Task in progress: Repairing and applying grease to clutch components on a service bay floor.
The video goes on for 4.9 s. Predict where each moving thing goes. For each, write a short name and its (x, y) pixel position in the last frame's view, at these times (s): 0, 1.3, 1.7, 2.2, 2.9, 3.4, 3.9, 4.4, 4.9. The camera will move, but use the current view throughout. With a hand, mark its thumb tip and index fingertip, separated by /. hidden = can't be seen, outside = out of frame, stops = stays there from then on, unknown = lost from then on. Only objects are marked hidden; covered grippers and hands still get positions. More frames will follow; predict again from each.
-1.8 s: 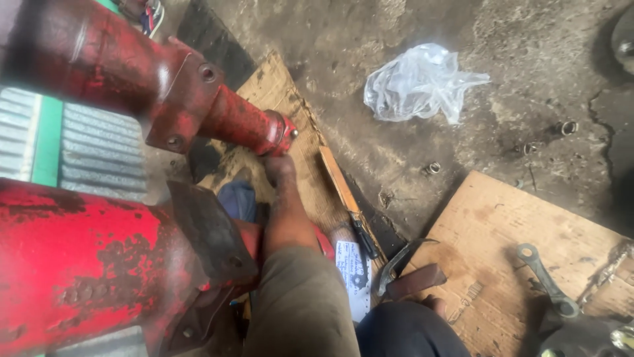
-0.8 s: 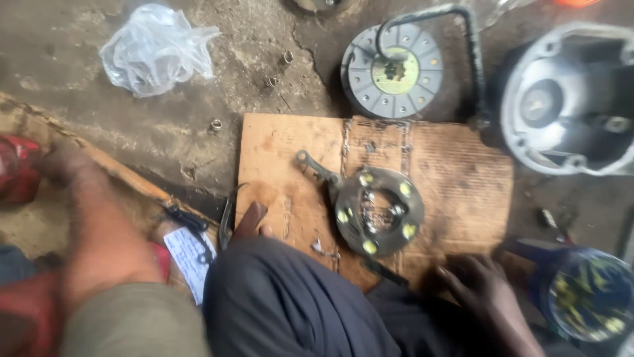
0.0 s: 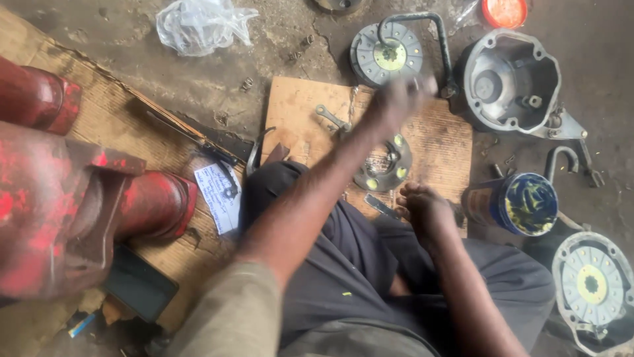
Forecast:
left hand: (428, 87)/(419, 93) (412, 95)/(410, 111) (440, 152)/(428, 148) (426, 127)/(410, 129) (408, 131)/(395, 124) (431, 118)/(408, 135) (406, 88)/(399, 115) (404, 96)/(395, 104) (386, 121)/(375, 112)
right hand: (413, 192)/(409, 184) (394, 186)/(401, 193) (433, 179)/(427, 173) (401, 178)/(411, 175) (400, 180)/(408, 186) (425, 150)/(420, 147) (406, 143)/(413, 142) (408, 147)/(415, 148) (440, 155)/(442, 153)

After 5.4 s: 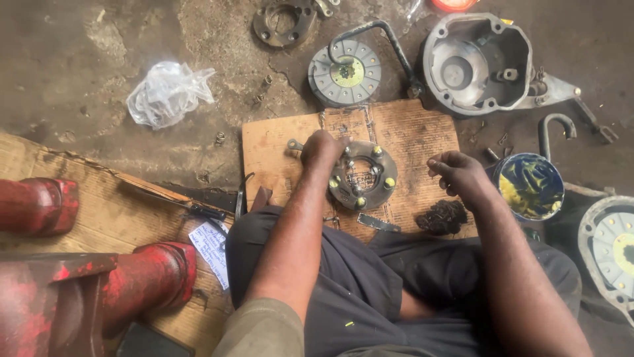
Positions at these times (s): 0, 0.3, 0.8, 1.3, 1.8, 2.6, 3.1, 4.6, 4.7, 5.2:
shiny steel ring plate with link arm: (283, 22) (283, 22) (283, 22) (283, 22) (283, 22) (283, 22) (283, 22) outside (276, 7) (352, 133)
dark greasy rag: (442, 217) (442, 217) (442, 217) (442, 217) (442, 217) (439, 214) (460, 202) hidden hidden (374, 70)
small steel ball: hidden hidden (319, 176) (327, 181) (334, 185) (337, 184) (340, 184) (340, 184) (340, 184) hidden
left hand: (348, 139)/(334, 150) (345, 153)/(331, 159) (328, 157)/(322, 158) (329, 185)/(317, 179) (331, 183)/(321, 197) (348, 166)/(353, 176) (438, 218)/(464, 219) outside outside (308, 108)/(357, 108)
right hand: (430, 164)/(430, 167) (427, 169)/(429, 170) (426, 169)/(429, 167) (419, 177)/(424, 172) (421, 177)/(426, 173) (428, 200)/(432, 193) (447, 200)/(451, 191) (465, 183)/(457, 180) (464, 175)/(456, 171) (374, 88)/(385, 44)

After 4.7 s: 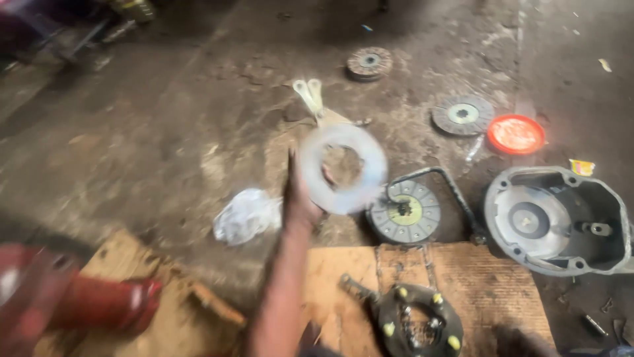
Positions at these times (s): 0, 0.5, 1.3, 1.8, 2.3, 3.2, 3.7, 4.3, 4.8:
shiny steel ring plate with link arm: (342, 168) (385, 297) (410, 294) (406, 304) (412, 292) (397, 302) (396, 297) (397, 308) outside
dark greasy rag: hidden (409, 242) (375, 325) (441, 273) (458, 248) (437, 242) (470, 318) outside (580, 343)
left hand: (289, 151)/(317, 150) (358, 253)/(404, 255) (365, 266)/(396, 257) (346, 268)/(381, 249) (350, 260)/(387, 251) (340, 271)/(374, 243) (342, 271)/(382, 244) (332, 265)/(374, 258) (375, 292)/(436, 303)
right hand: (563, 325)/(552, 317) (414, 251)/(420, 220) (375, 336)/(357, 315) (437, 270)/(432, 254) (458, 254)/(453, 244) (434, 249)/(432, 236) (447, 314)/(436, 295) (559, 354)/(539, 324) (562, 327)/(577, 342)

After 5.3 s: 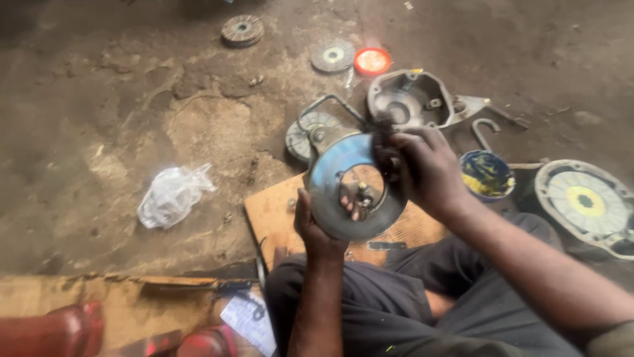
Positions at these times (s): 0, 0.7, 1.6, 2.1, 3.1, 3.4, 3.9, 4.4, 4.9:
shiny steel ring plate with link arm: (358, 187) (328, 183) (410, 270) (399, 273) (400, 244) (368, 216) (343, 220) (339, 226) (336, 226)
dark greasy rag: (388, 149) (435, 181) (413, 229) stops
left hand: (294, 190)/(336, 178) (277, 192)/(298, 173) (330, 300)/(290, 288) (379, 287)/(360, 253) (393, 291)/(377, 270) (361, 262)/(355, 262) (300, 221)/(297, 225) (334, 211)/(318, 220) (325, 213)/(316, 213)
right hand: (401, 155)/(396, 135) (434, 188)/(427, 161) (425, 253)/(392, 251) (401, 303)/(386, 268) (384, 268)/(386, 243) (364, 250)/(361, 230) (345, 255)/(345, 233) (338, 265)/(327, 248) (382, 218)/(390, 221)

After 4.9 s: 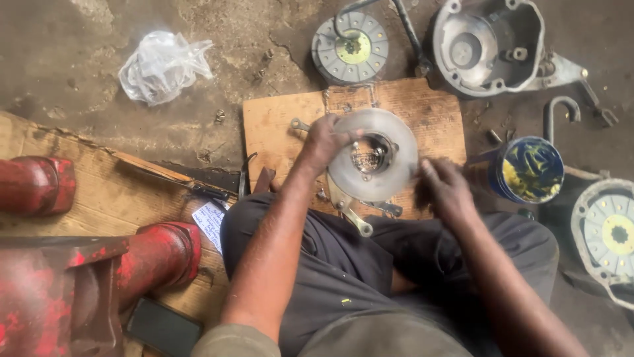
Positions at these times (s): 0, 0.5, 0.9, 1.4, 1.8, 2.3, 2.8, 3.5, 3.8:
left hand: (362, 134)/(350, 131) (350, 119)/(343, 131) (361, 115)/(345, 126) (359, 118)/(344, 126) (357, 121)/(343, 124) (354, 123)/(342, 126) (335, 139)/(322, 134) (334, 134)/(322, 137) (319, 123)/(313, 123)
right hand: (423, 165)/(429, 171) (403, 162)/(403, 163) (409, 158)/(410, 162) (406, 161)/(409, 166) (404, 160)/(406, 167) (397, 159)/(407, 162) (416, 70)/(454, 39) (341, 131)/(355, 101) (368, 185)/(381, 183)

